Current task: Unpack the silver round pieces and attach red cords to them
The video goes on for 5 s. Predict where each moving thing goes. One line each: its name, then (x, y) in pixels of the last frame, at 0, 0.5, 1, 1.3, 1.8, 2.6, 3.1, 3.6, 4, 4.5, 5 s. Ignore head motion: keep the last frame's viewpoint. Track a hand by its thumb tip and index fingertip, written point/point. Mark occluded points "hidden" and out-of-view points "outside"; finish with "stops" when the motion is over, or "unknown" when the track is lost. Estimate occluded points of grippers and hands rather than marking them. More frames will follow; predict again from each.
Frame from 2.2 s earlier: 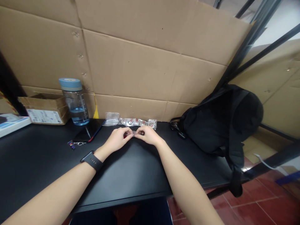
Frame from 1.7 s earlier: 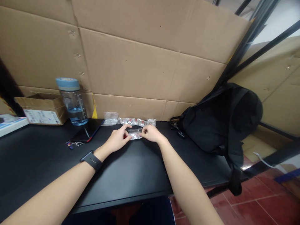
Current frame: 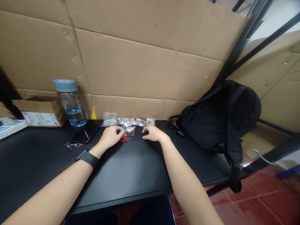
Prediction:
silver round piece: hidden hidden hidden (150, 133) (145, 127) (129, 126) (128, 125) (126, 126) (128, 127) (130, 132) hidden
red cord: hidden hidden hidden (123, 142) (128, 132) (126, 126) (125, 127) (125, 127) (125, 127) (129, 130) (119, 123)
left hand: (125, 131)/(123, 133) (128, 132)/(128, 126) (122, 143)/(124, 141) (125, 141)/(123, 144) (130, 133)/(129, 135) (128, 127)/(128, 127) (127, 127)/(127, 126) (125, 127)/(126, 127) (127, 127)/(127, 127) (129, 132)/(129, 133) (120, 124)/(120, 124)
right hand: (143, 138)/(142, 134) (148, 141)/(148, 135) (147, 143)/(146, 136) (149, 140)/(147, 134) (140, 134)/(140, 127) (128, 134)/(131, 123) (126, 133)/(130, 125) (125, 132)/(129, 126) (129, 127)/(130, 130) (129, 128)/(130, 130) (122, 149)/(116, 147)

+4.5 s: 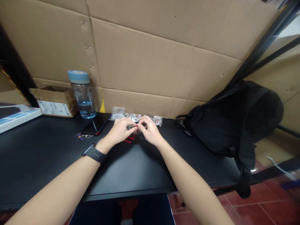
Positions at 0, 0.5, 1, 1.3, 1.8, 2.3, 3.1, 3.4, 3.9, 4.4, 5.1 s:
silver round piece: (138, 128) hidden hidden hidden hidden hidden hidden (136, 139) (135, 138) (136, 141) (136, 141)
red cord: (137, 126) (127, 118) (128, 118) (128, 119) (132, 123) (135, 128) (134, 131) (136, 133) (135, 134) (137, 136) (137, 138)
red cord: (127, 141) (125, 142) (127, 143) (135, 133) (139, 124) (137, 129) hidden hidden hidden (142, 131) (146, 143)
left hand: (138, 128)/(137, 129) (128, 119)/(128, 120) (129, 120)/(129, 119) (130, 120)/(130, 120) (134, 124)/(134, 125) (136, 127)/(137, 128) (135, 132)/(137, 134) (135, 135)/(137, 137) (136, 133)/(138, 135) (138, 138)/(140, 131) (132, 139)/(131, 139)
right hand: (139, 124)/(139, 126) (129, 144)/(124, 142) (130, 144)/(123, 143) (136, 136)/(131, 137) (140, 126)/(137, 125) (137, 131)/(136, 131) (138, 133)/(135, 134) (138, 137)/(135, 137) (138, 135)/(136, 136) (144, 132)/(142, 131) (151, 137)/(149, 131)

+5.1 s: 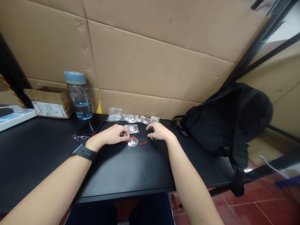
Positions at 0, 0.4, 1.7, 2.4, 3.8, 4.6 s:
silver round piece: (153, 137) (153, 134) (142, 129) (141, 126) (135, 125) (137, 128)
left hand: (129, 139)/(128, 140) (128, 139)/(126, 140) (137, 133)/(137, 131) (136, 126)/(135, 129) (134, 127)/(136, 129) (135, 130)/(137, 131)
right hand: (148, 137)/(146, 131) (152, 139)/(148, 133) (136, 136)/(135, 130) (135, 130)/(136, 125) (133, 130)/(136, 124) (134, 133)/(133, 129)

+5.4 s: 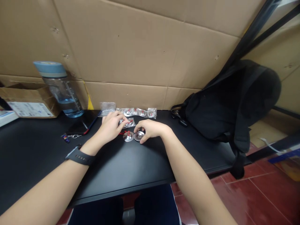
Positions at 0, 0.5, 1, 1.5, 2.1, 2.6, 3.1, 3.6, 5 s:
silver round piece: (139, 135) (129, 114) (125, 115) (124, 115) (125, 114) (125, 114) (128, 115) (130, 118) hidden
left hand: (128, 121)/(127, 123) (129, 117)/(128, 119) (129, 114)/(129, 115) (129, 117)/(131, 115) (129, 117)/(131, 115) (127, 116)/(128, 116) (125, 115)/(125, 115) (130, 119)/(130, 118) (122, 118)/(121, 115)
right hand: (142, 144)/(135, 134) (131, 120)/(136, 112) (127, 120)/(134, 117) (125, 122)/(130, 113) (123, 120)/(130, 111) (123, 121)/(129, 112) (127, 117)/(127, 117) (131, 117)/(132, 120) (134, 120)/(134, 121)

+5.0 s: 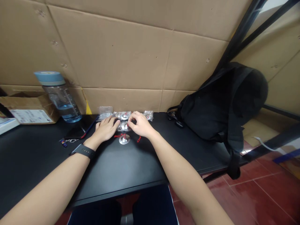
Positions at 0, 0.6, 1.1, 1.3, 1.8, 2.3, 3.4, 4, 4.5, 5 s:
silver round piece: hidden (127, 131) (127, 134) (127, 136) (127, 135) (131, 129) (134, 128) (134, 128) (135, 128) (140, 133)
red cord: (128, 124) (127, 127) (129, 130) (130, 132) (131, 132) (135, 126) (137, 124) (138, 125) (140, 125) (141, 130)
empty clear plastic bag: (106, 112) (109, 114) (120, 123) (117, 120) (121, 125) stops
left hand: (119, 121)/(118, 119) (115, 119)/(114, 117) (127, 128)/(130, 126) (121, 123)/(121, 119) (123, 125)/(127, 123) (130, 134)/(133, 128) (127, 156)/(126, 149) (127, 149)/(125, 143) (127, 142)/(130, 138) (130, 143)/(135, 139)
right hand: (130, 123)/(129, 124) (129, 127)/(129, 128) (130, 134)/(129, 137) (130, 137)/(126, 135) (129, 140)/(126, 135) (133, 133)/(132, 127) (135, 131)/(133, 127) (134, 132)/(133, 127) (138, 131)/(135, 127) (140, 141)/(141, 134)

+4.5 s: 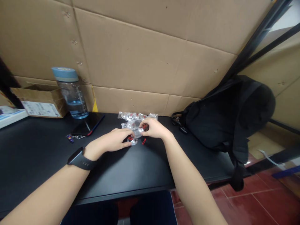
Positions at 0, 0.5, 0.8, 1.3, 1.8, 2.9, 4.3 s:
silver round piece: (133, 141) (133, 141) (133, 141) (132, 142) (132, 142) (132, 142) (133, 126)
silver round piece: (141, 129) (146, 135) (147, 135) (144, 135) (142, 136) (145, 139) (137, 126)
red cord: (131, 138) hidden hidden hidden hidden (131, 139) (133, 125)
red cord: (145, 127) (147, 132) (147, 131) (143, 130) (144, 133) (147, 134) (139, 126)
left hand: (132, 143)/(135, 139) (135, 145)/(140, 141) (136, 144)/(142, 138) (135, 145)/(141, 142) (135, 145)/(141, 141) (132, 141)/(133, 141) (134, 126)/(133, 127)
right hand: (143, 133)/(141, 129) (145, 143)/(146, 136) (146, 139)/(147, 133) (140, 138)/(143, 133) (142, 138)/(139, 135) (150, 138)/(145, 139) (136, 122)/(137, 122)

